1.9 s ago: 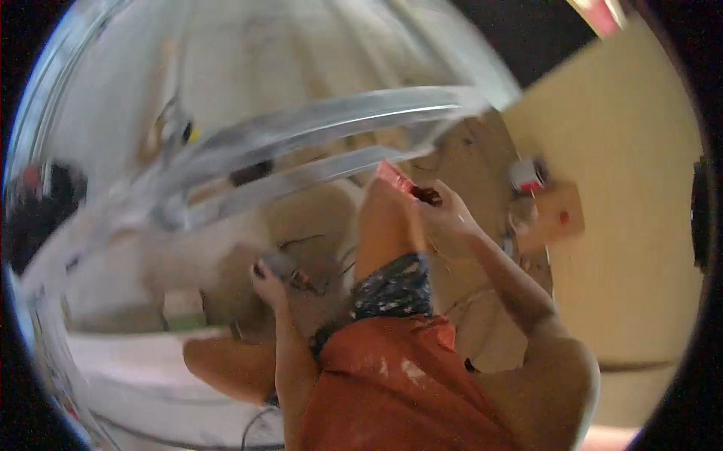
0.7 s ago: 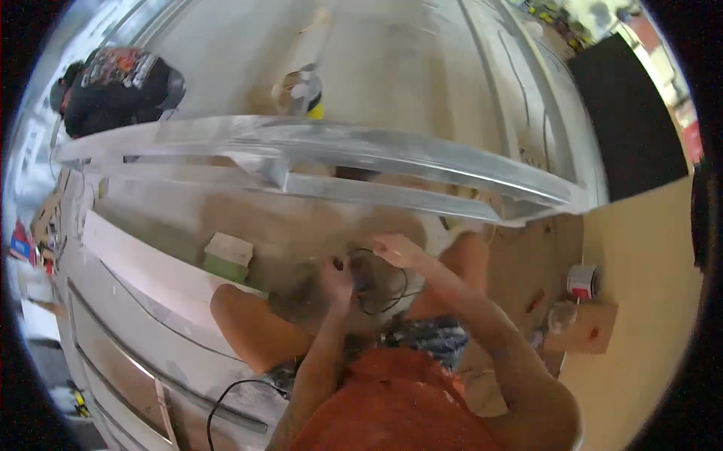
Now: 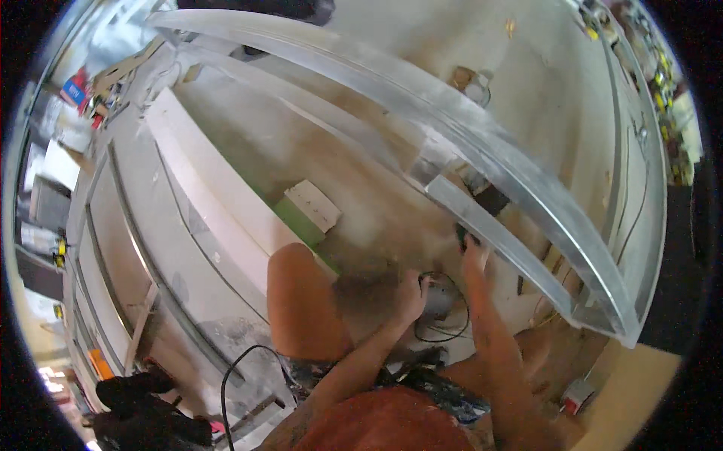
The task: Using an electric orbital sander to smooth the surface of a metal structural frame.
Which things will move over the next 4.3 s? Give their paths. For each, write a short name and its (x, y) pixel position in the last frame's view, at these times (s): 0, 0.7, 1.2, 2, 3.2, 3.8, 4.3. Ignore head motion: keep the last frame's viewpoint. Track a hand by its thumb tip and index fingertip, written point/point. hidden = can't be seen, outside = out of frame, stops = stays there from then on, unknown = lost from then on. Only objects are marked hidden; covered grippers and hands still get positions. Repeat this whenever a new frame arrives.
corded orbital sander: (437, 299) (448, 289) (444, 290) (434, 287) (436, 292) (433, 289) (432, 288)
yellow-backed sandpaper sheet: (463, 236) (471, 263) (464, 250) (448, 245) stops
left hand: (431, 276)/(420, 270) (453, 267)/(448, 255) (443, 259)/(438, 248) (426, 262)/(427, 251) (428, 268)/(432, 254) (423, 264)/(427, 255) (417, 264)/(418, 255)
right hand: (468, 231)/(482, 223) (474, 275)/(480, 267) (464, 270)/(472, 258) (453, 274)/(456, 268) (457, 278)/(460, 270) stops

